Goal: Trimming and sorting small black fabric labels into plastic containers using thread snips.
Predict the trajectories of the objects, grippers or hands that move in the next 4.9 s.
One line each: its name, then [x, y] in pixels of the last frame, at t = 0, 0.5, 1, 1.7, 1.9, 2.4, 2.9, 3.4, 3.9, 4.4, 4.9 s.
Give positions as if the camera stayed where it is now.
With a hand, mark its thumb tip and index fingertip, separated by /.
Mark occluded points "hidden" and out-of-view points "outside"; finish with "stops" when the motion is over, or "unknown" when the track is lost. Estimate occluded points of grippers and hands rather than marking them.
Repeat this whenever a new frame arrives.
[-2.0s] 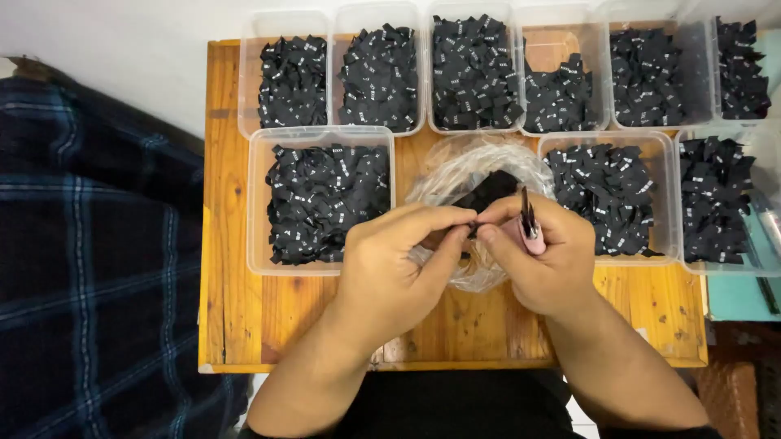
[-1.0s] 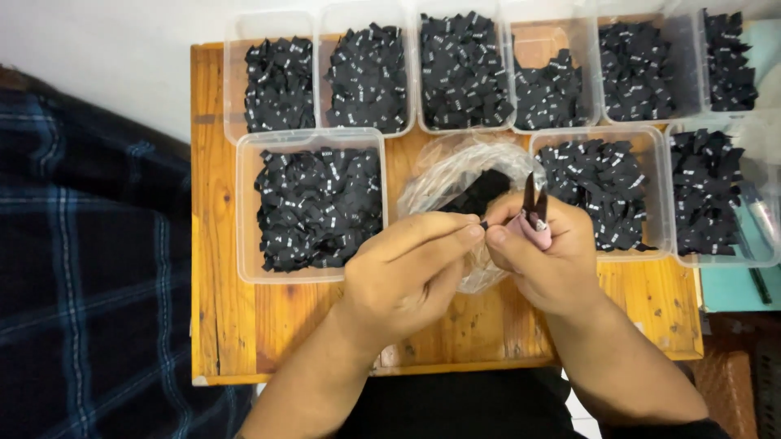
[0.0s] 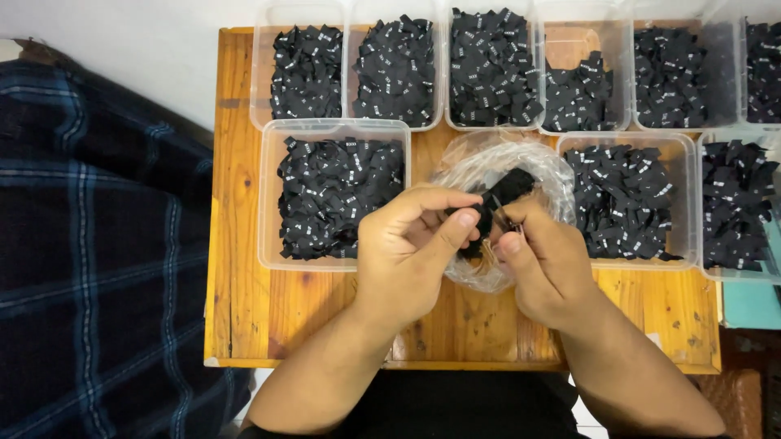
pink-handled thread snips: [510, 227] [506, 232] [506, 233] [506, 237] [505, 238] [504, 241] [507, 241] [509, 244] [509, 245] [507, 243] [555, 230]
small black fabric label: [483, 207] [483, 213] [483, 216] [485, 220] [484, 222] [484, 224] [488, 228] [488, 231] stops
left hand: [469, 212]/[474, 194] [470, 215]/[479, 208] [477, 219]/[481, 210] [477, 222]/[481, 212] [478, 223]/[483, 213] [479, 228]/[483, 218] [483, 229]/[485, 221] [484, 233]/[488, 227] [483, 234]/[487, 234] [482, 234]/[489, 234] [497, 244]/[487, 205]
right hand: [509, 233]/[490, 244] [504, 234]/[488, 241] [504, 236]/[487, 247] [508, 241]/[491, 253] [505, 242]/[490, 254] [506, 242]/[491, 252] [510, 242]/[492, 256] [512, 249]/[498, 265] [508, 247]/[498, 256] [507, 247]/[497, 255] [536, 239]/[512, 227]

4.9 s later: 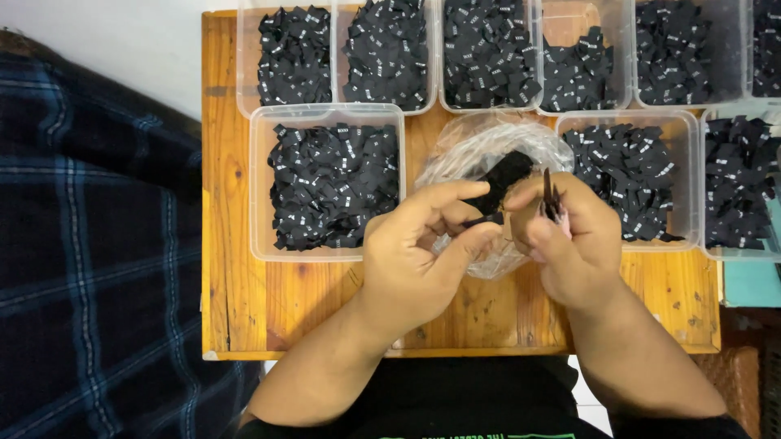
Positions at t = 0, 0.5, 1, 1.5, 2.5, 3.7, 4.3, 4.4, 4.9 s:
pink-handled thread snips: [554, 212] [553, 214] [553, 211] [556, 220] [561, 215] [508, 227] stops
small black fabric label: [483, 221] [500, 220] [499, 215] [501, 220] [495, 216] [472, 211] stops
left hand: [495, 228]/[483, 188] [496, 225]/[480, 181] [489, 226]/[476, 171] [500, 230]/[504, 207] [490, 225]/[491, 217] [460, 213]/[467, 210] stops
right hand: [535, 221]/[510, 210] [510, 214]/[507, 221] [513, 216]/[510, 210] [511, 219]/[510, 214] [517, 221]/[509, 205] [504, 236]/[492, 227] stops

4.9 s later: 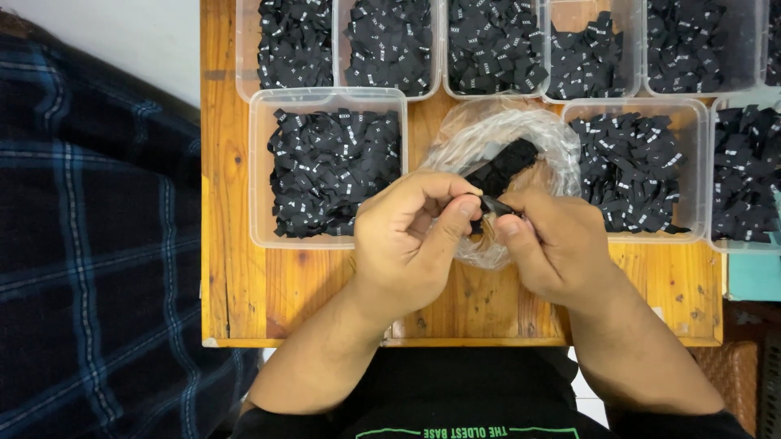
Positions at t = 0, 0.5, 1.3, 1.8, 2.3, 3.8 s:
pink-handled thread snips: [509, 212] [542, 193] [558, 202] [638, 177] [649, 174] [608, 203]
small black fabric label: [480, 196] [472, 180] [504, 197] hidden hidden hidden
left hand: [470, 201]/[473, 199] [442, 182]/[471, 165] [491, 211]/[495, 195] [474, 67]/[484, 79] [465, 51]/[487, 33] [319, 174]/[333, 167]
right hand: [509, 219]/[499, 217] [549, 197]/[520, 203] [519, 194]/[516, 190] [612, 172]/[603, 139] [625, 165]/[616, 131] [587, 201]/[582, 160]

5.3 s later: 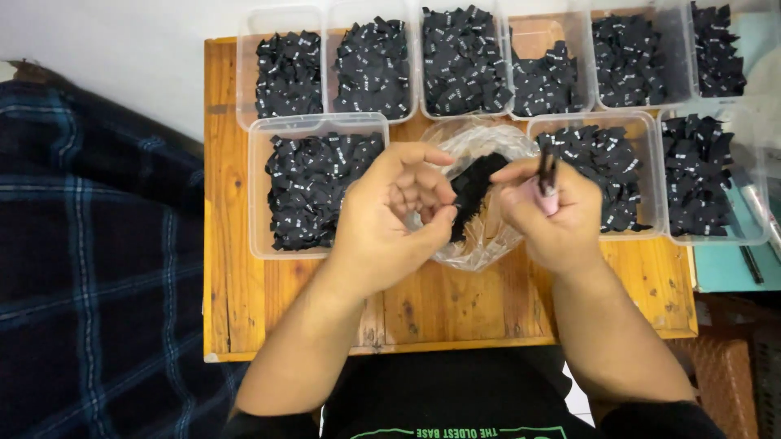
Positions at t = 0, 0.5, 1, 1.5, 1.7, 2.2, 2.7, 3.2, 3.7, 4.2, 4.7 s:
pink-handled thread snips: [548, 190] [526, 206] [537, 192] [532, 189] [541, 184] [502, 154] [525, 201] [544, 195] [537, 199] [539, 198] [494, 208]
small black fabric label: [454, 205] [475, 213] [480, 209] [479, 208] [486, 200] [441, 161] [475, 195] [484, 186] [490, 194] [486, 196] [461, 196]
left hand: [454, 211]/[449, 163] [461, 215]/[470, 174] [428, 307]/[430, 286] unknown
right hand: [504, 190]/[499, 179] [486, 210]/[485, 205] [497, 198]/[497, 194] [496, 197]/[496, 193] [500, 193]/[497, 187] [456, 171]/[461, 169] [482, 197]/[481, 192] [507, 196]/[496, 181] [491, 198]/[492, 188] [493, 200]/[492, 191] [494, 205]/[469, 206]

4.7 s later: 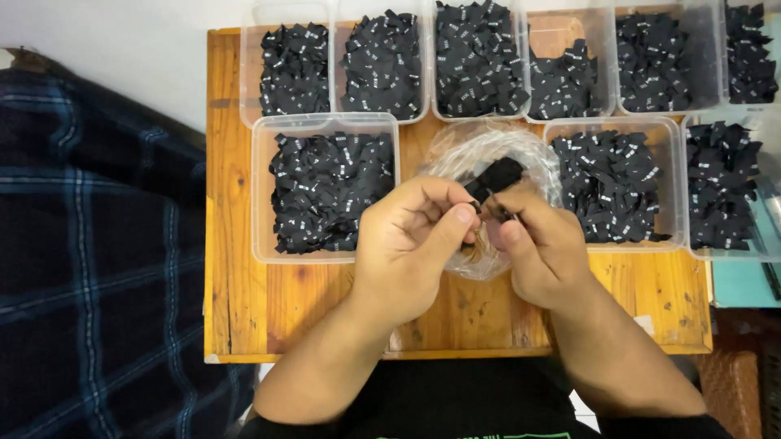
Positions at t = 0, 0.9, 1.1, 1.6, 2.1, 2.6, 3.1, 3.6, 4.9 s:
pink-handled thread snips: [508, 217] [506, 237] [506, 237] [507, 236] [513, 228] [507, 225] [504, 230] [506, 226] [508, 232]
left hand: [465, 208]/[472, 203] [466, 219]/[474, 214] [468, 219]/[475, 216] [468, 221]/[475, 215] [463, 218]/[466, 208] [469, 212]/[469, 201] [466, 215]/[472, 212] [469, 214]/[478, 214] [472, 219]/[480, 219]
right hand: [508, 215]/[481, 214] [494, 246]/[484, 233] [493, 244]/[483, 234] [494, 238]/[483, 233] [505, 229]/[482, 231] [501, 226]/[483, 234] [498, 229]/[485, 230] [498, 228]/[484, 225] [499, 232]/[486, 233]

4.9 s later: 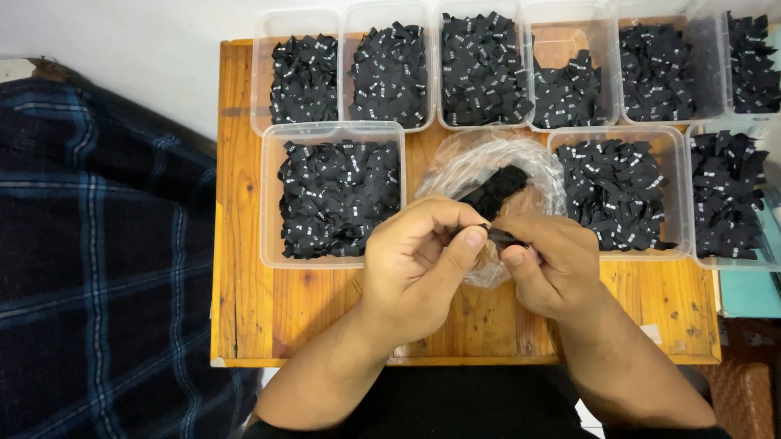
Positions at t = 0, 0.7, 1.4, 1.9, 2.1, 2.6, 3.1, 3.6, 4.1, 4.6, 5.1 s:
pink-handled thread snips: [512, 241] [513, 246] [521, 241] [509, 239] [509, 239] [505, 237] [500, 239] [494, 240] [492, 244] [502, 255] [510, 254]
right hand: [504, 242]/[491, 242] [500, 252]/[490, 237] [513, 244]/[494, 241] [498, 243]/[487, 239] [499, 242]/[487, 237] [495, 238]/[482, 232] [492, 240]/[478, 236] [491, 239]/[473, 242] [496, 240]/[473, 251] [511, 254]/[483, 273] [519, 250]/[488, 268]

